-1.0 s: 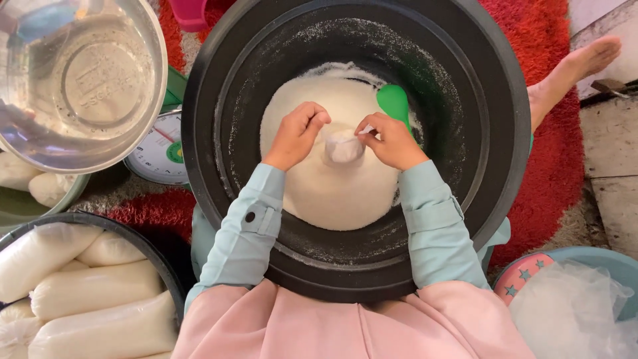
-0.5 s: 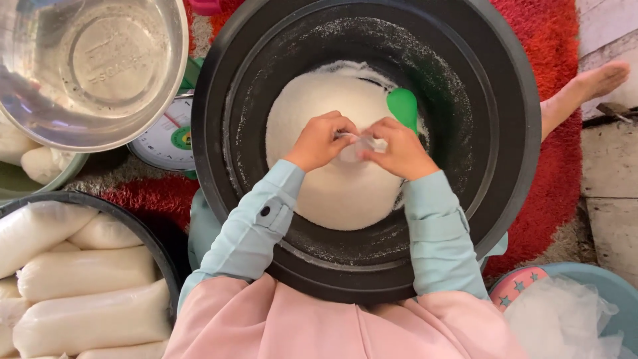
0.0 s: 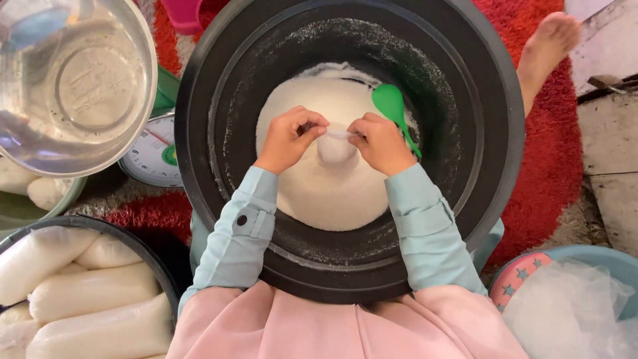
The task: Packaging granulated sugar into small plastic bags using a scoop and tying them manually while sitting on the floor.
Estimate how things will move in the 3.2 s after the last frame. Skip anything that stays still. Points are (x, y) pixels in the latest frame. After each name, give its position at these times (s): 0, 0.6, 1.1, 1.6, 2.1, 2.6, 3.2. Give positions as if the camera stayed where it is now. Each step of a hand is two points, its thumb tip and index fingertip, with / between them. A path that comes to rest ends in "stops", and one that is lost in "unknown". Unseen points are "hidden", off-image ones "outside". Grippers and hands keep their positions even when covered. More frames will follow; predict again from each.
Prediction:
right hand: (350, 140)/(350, 134) (342, 143)/(339, 127) (339, 128)/(339, 127) (351, 122)/(352, 122) (362, 113)/(364, 113) (331, 147)/(344, 98) (352, 120)/(352, 123)

